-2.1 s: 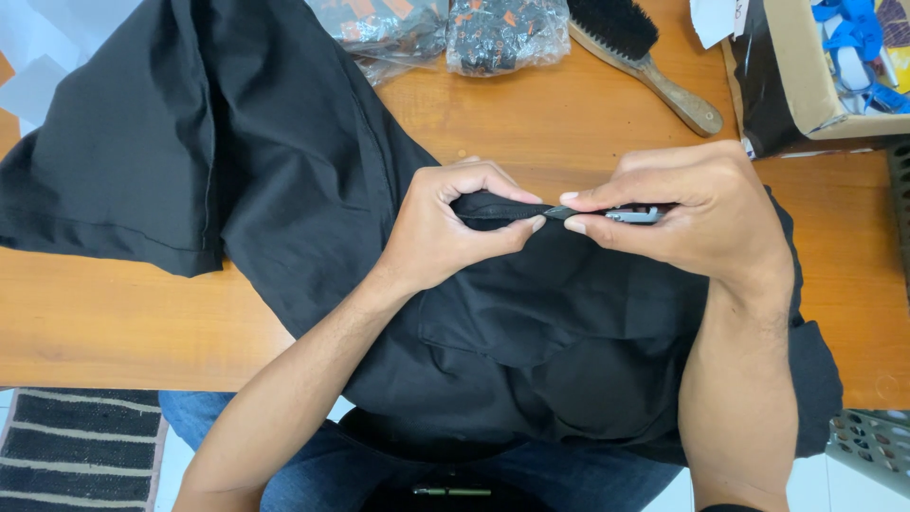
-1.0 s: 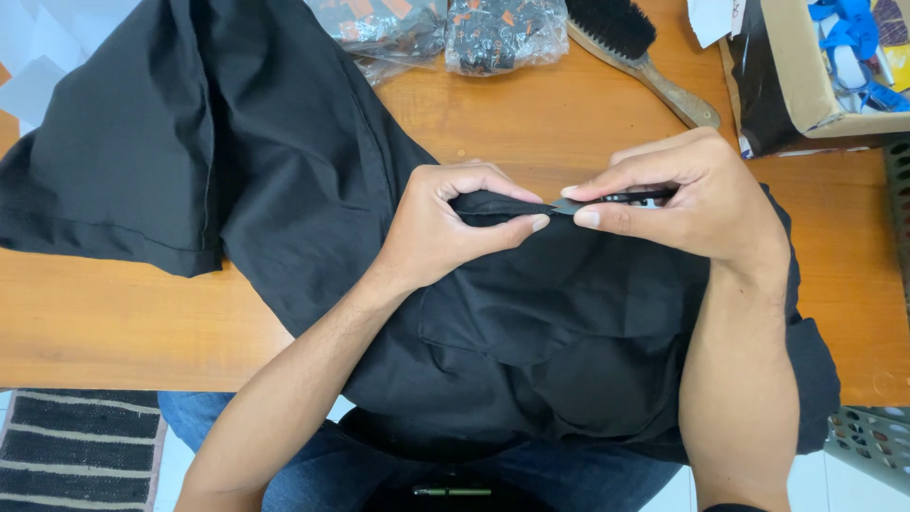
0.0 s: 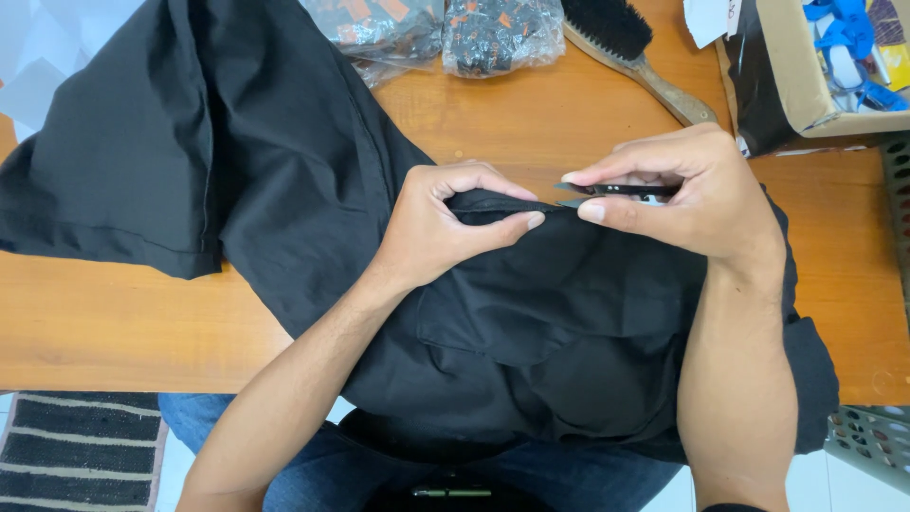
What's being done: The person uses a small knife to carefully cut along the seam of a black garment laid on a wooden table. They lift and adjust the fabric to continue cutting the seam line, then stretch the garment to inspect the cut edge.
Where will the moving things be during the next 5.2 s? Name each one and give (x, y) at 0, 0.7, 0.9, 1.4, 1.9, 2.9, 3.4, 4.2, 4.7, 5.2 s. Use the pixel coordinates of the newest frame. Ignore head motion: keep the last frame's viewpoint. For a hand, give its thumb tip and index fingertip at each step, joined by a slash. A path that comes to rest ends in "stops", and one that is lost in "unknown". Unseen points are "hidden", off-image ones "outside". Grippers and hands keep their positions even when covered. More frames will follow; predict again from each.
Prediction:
small thread snips: (617, 193) (606, 177) (606, 173) (610, 191) (606, 202) (609, 203) (610, 203) (607, 190) (621, 183) (644, 201)
left hand: (538, 219)/(534, 202) (517, 197)/(531, 186) (514, 191)/(531, 188) (527, 209)/(520, 194) (527, 214)/(520, 214) (527, 218)/(524, 217) (528, 217)/(524, 217) (529, 210)/(510, 201) (518, 201)/(519, 180) (508, 231)/(540, 209)
right hand: (585, 212)/(576, 182) (562, 193)/(599, 212) (563, 191)/(606, 211) (562, 215)/(569, 197) (571, 224)/(563, 197) (571, 224)/(563, 202) (569, 223)/(562, 204) (575, 203)/(570, 183) (575, 208)/(583, 209) (593, 230)/(603, 241)

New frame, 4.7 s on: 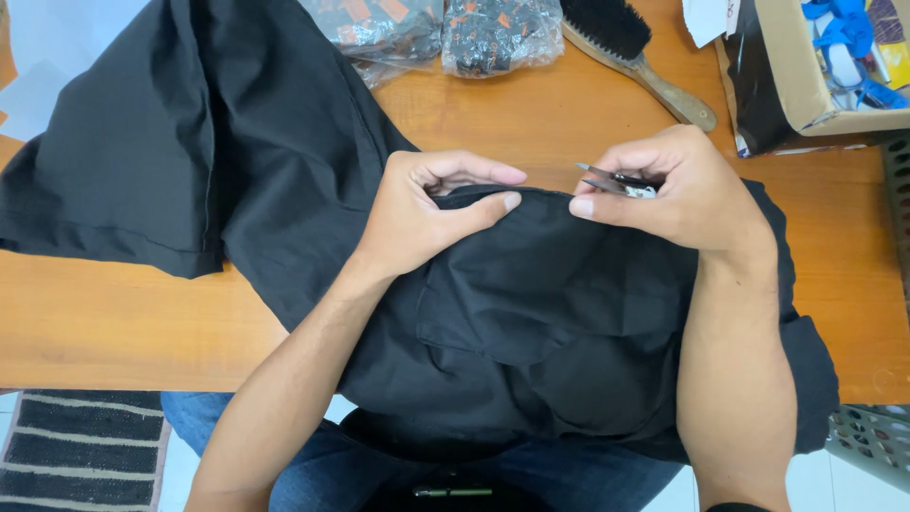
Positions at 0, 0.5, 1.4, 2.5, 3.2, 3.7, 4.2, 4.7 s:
black trousers: (452, 292) (456, 281) (438, 276) (444, 281) (444, 281) (445, 280) (446, 281) (446, 290)
small thread snips: (620, 182) (642, 200) (590, 173) (585, 186) (584, 187) (588, 183) (596, 179) (599, 188)
left hand: (518, 200)/(518, 180) (507, 230)/(539, 208) (508, 179)/(518, 165) (513, 187)/(521, 174) (513, 187)/(518, 169) (514, 187)/(520, 173) (515, 189)/(520, 176) (516, 203)/(503, 204)
right hand: (574, 207)/(583, 209) (592, 228)/(602, 240) (551, 189)/(561, 151) (541, 190)/(548, 163) (541, 190)/(548, 163) (548, 183)/(556, 154) (552, 185)/(558, 160) (559, 211)/(561, 178)

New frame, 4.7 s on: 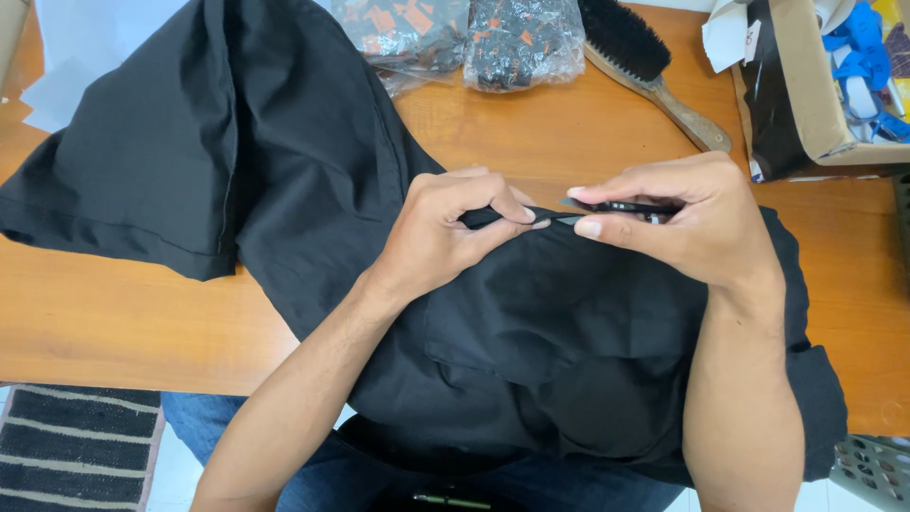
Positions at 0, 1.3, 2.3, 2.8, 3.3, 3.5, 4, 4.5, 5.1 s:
black trousers: (462, 306) (464, 313) (465, 308) (470, 308) (480, 311) stops
small thread snips: (620, 210) (611, 233) (600, 212) (600, 220) hidden hidden hidden hidden hidden
left hand: (536, 221)/(524, 222) (528, 217)/(518, 233) (547, 226)/(554, 213) (541, 214)/(539, 196) (532, 204)/(525, 187) (533, 203)/(529, 186) (530, 208)/(529, 196) (532, 206)/(530, 198) (538, 211)/(535, 198)
right hand: (579, 231)/(582, 198) (570, 241)/(580, 217) (589, 207)/(571, 202) (586, 205)/(572, 213) (567, 196)/(558, 203) (566, 195)/(562, 204) (564, 196)/(560, 206) (565, 199)/(568, 208) (576, 204)/(564, 209)

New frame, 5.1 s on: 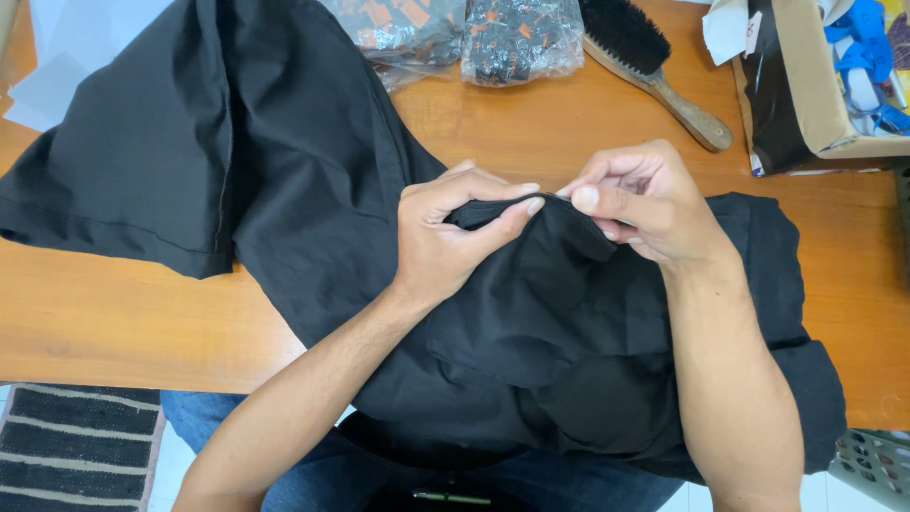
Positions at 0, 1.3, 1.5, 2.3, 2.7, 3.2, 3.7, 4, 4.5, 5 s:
black trousers: (478, 306) (457, 289) (452, 287) (460, 296) (459, 293) (468, 287) (469, 306) (459, 297) stops
small thread snips: hidden (657, 172) (670, 163) (630, 182) (658, 152) (647, 167) (615, 174) (637, 167) (636, 175) (687, 158)
left hand: (536, 203)/(533, 189) (522, 195)/(505, 186) (511, 192)/(499, 180) (548, 209)/(544, 206) (534, 193)/(493, 222) (516, 173)/(463, 207) (510, 195)/(579, 168) (507, 179)/(491, 182) (515, 194)/(530, 167) (507, 188)/(466, 173)
right hand: (574, 196)/(562, 201) (605, 199)/(620, 201) (617, 192)/(629, 191) (584, 210)/(599, 208) (611, 164)/(618, 174) (598, 197)/(605, 174) (574, 200)/(576, 177) (591, 193)/(598, 173) (592, 202)/(596, 181) (632, 180)/(640, 156)

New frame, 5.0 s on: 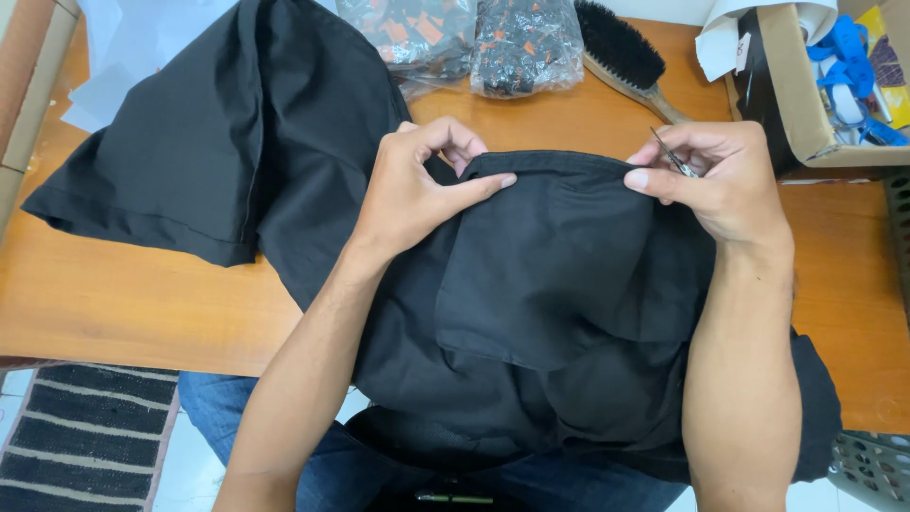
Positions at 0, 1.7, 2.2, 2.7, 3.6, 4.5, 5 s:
black trousers: (466, 282) (541, 287) (553, 299) (535, 318) (504, 267) (512, 256) (478, 264)
small thread snips: (677, 159) hidden hidden hidden (677, 89) (691, 55) (767, 176)
left hand: (512, 183)/(475, 168) (195, 142)/(162, 146) (110, 127)/(93, 161) (163, 195)/(166, 220) (47, 250)/(68, 219) outside unknown

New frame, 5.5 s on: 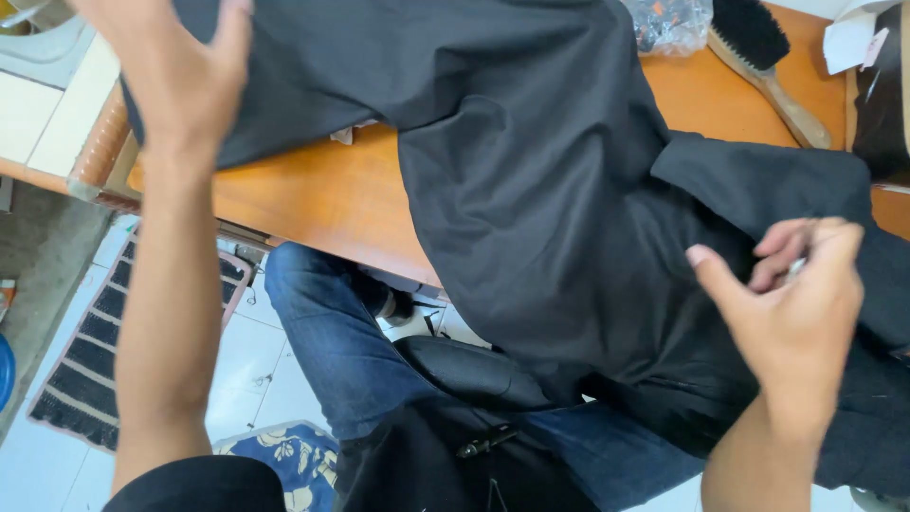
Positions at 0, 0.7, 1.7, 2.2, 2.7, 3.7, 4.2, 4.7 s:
black trousers: (540, 199) (566, 190) (660, 220) (657, 187) (653, 202) (623, 182) (657, 161) (649, 161)
small thread snips: (799, 260) (603, 365) outside outside outside (763, 94) (859, 73) (849, 91)
left hand: (283, 39)/(269, 20) (572, 274)/(562, 265) (560, 215)/(563, 207) (373, 85)/(401, 76) (399, 105)/(400, 103) (331, 142)/(338, 131) (301, 95)/(322, 68) (298, 150)/(315, 95)
right hand: (697, 253)/(779, 261) (572, 321)/(608, 363) (837, 228)/(901, 222) (885, 231)/outside (885, 229)/outside (683, 114)/(744, 108) (765, 102)/(838, 94) (769, 102)/(834, 93)

